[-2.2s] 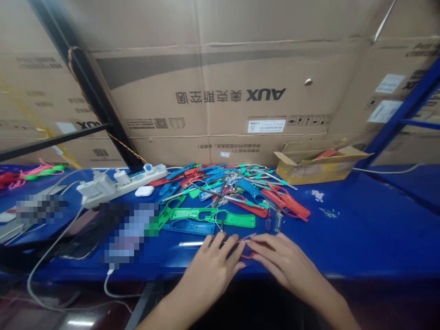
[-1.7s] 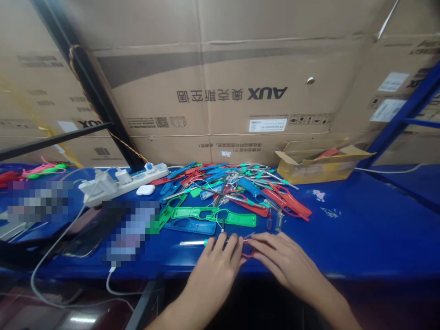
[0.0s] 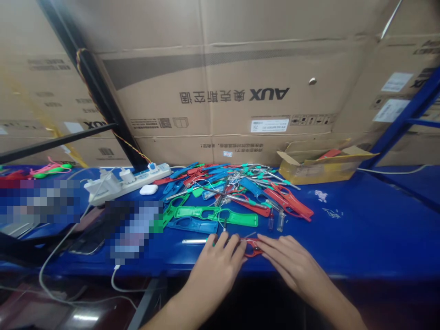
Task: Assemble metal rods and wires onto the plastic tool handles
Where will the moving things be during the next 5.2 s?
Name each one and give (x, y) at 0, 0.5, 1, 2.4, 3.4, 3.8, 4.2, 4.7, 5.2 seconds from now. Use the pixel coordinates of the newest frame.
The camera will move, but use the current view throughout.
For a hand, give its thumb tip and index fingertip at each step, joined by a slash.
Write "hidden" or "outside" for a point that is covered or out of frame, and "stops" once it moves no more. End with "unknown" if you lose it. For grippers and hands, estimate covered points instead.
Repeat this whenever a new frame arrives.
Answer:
left hand: (243, 254)/(245, 242) (243, 252)/(244, 241) (247, 255)/(246, 245) (246, 253)/(243, 244) (242, 238)/(241, 241) stops
right hand: (270, 256)/(254, 245) (265, 260)/(254, 243) (268, 259)/(259, 244) (254, 258)/(246, 241) (268, 258)/(255, 247) (263, 255)/(251, 244) (261, 253)/(248, 251) (264, 253)/(251, 260) (269, 259)/(255, 249)

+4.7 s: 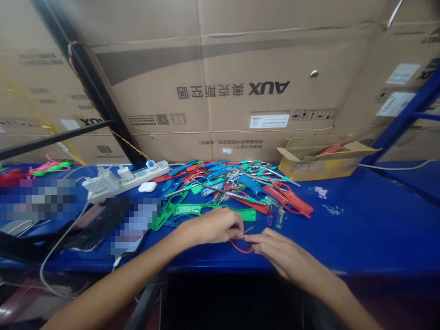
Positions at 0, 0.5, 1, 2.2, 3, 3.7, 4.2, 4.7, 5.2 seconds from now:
left hand: (238, 236)/(243, 238) (239, 235)/(244, 237) (245, 250)/(247, 239) (244, 246)/(248, 240) (238, 250)/(244, 242) (238, 252)/(244, 243) (237, 252)/(246, 242) (239, 249)/(244, 241) (231, 228)/(235, 217)
right hand: (262, 250)/(250, 257) (268, 256)/(254, 246) (266, 255)/(255, 249) (266, 257)/(256, 249) (249, 230)/(244, 235) (246, 229)/(247, 234) (244, 227)/(247, 234) (246, 227)/(248, 231) (256, 222)/(252, 210)

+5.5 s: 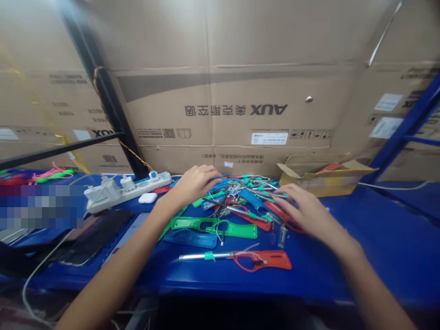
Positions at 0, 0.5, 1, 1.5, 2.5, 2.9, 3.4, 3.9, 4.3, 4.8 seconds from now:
small green plastic trigger: hidden hidden hidden (249, 212) (246, 259) (247, 259) (248, 257) stops
left hand: (222, 180)/(223, 180) (230, 194)/(230, 195) (236, 202)/(234, 203) (247, 209)/(245, 209) (242, 256)/(242, 258) (246, 257)/(240, 259) (247, 253)/(240, 255) stops
right hand: (276, 198)/(273, 197) (253, 211)/(249, 210) (260, 209)/(262, 211) (248, 206)/(252, 209) (270, 271)/(259, 266) (270, 271)/(258, 269) stops

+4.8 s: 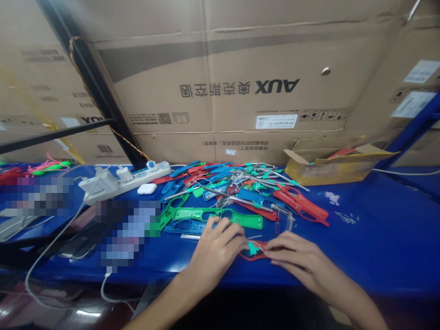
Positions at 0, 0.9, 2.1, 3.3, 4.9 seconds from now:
left hand: (250, 242)/(245, 246) (242, 252)/(245, 237) (242, 254)/(243, 247) (231, 224)/(231, 211) (229, 186)/(227, 183)
right hand: (274, 263)/(261, 263) (273, 265)/(259, 256) (257, 261)/(245, 244) (272, 241)/(262, 222) (317, 185)/(316, 181)

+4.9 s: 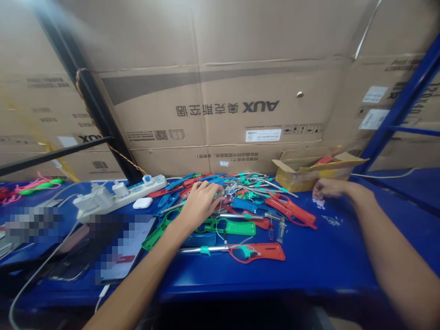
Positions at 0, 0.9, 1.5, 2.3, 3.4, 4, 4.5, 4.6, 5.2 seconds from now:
small white plastic piece: (318, 197) (244, 195) (241, 198) (241, 200) (241, 205) (241, 204) (241, 206) (242, 206) (249, 195)
left hand: (223, 197)/(222, 194) (239, 206)/(236, 202) (239, 205)/(239, 208) (238, 205)/(239, 205) (239, 208)/(244, 204) (238, 207)/(243, 205) (239, 208)/(244, 205) (239, 208)/(244, 205) (238, 206)/(248, 193)
right hand: (306, 191)/(304, 187) (243, 193)/(247, 198) (243, 198)/(246, 202) (243, 198)/(246, 202) (242, 204)/(249, 207) (243, 201)/(249, 206) (243, 204)/(248, 208) (243, 204)/(249, 209) (250, 191)/(250, 199)

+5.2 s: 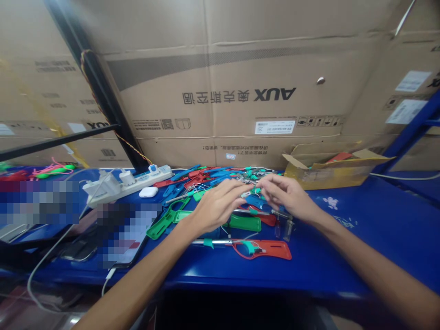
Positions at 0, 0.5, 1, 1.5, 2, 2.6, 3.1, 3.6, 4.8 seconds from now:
red plastic handle with metal rod: (250, 248) (250, 248) (257, 250) (259, 253) (260, 254) (259, 255) (258, 256) (259, 258) (255, 255)
small green plastic trigger: (250, 247) (250, 247) (254, 249) (256, 250) (257, 251) (256, 252) (255, 253) (255, 255) (249, 252)
small white plastic piece: (257, 190) (252, 196) (264, 243) (268, 242) (266, 243) (265, 243) (264, 245) (265, 245) (263, 249)
left hand: (244, 200)/(256, 188) (249, 201)/(257, 189) (255, 236)/(259, 241) (257, 241)/(261, 247) (258, 242)/(261, 248) (257, 241)/(260, 250) (255, 241)/(259, 251) (255, 242)/(259, 252) (247, 264)/(248, 251)
right hand: (259, 186)/(257, 194) (253, 209)/(246, 208) (276, 248)/(267, 241) (278, 247)/(270, 242) (276, 249)/(269, 242) (274, 253)/(267, 247) (273, 254)/(265, 248) (272, 253)/(265, 249) (274, 250)/(267, 246)

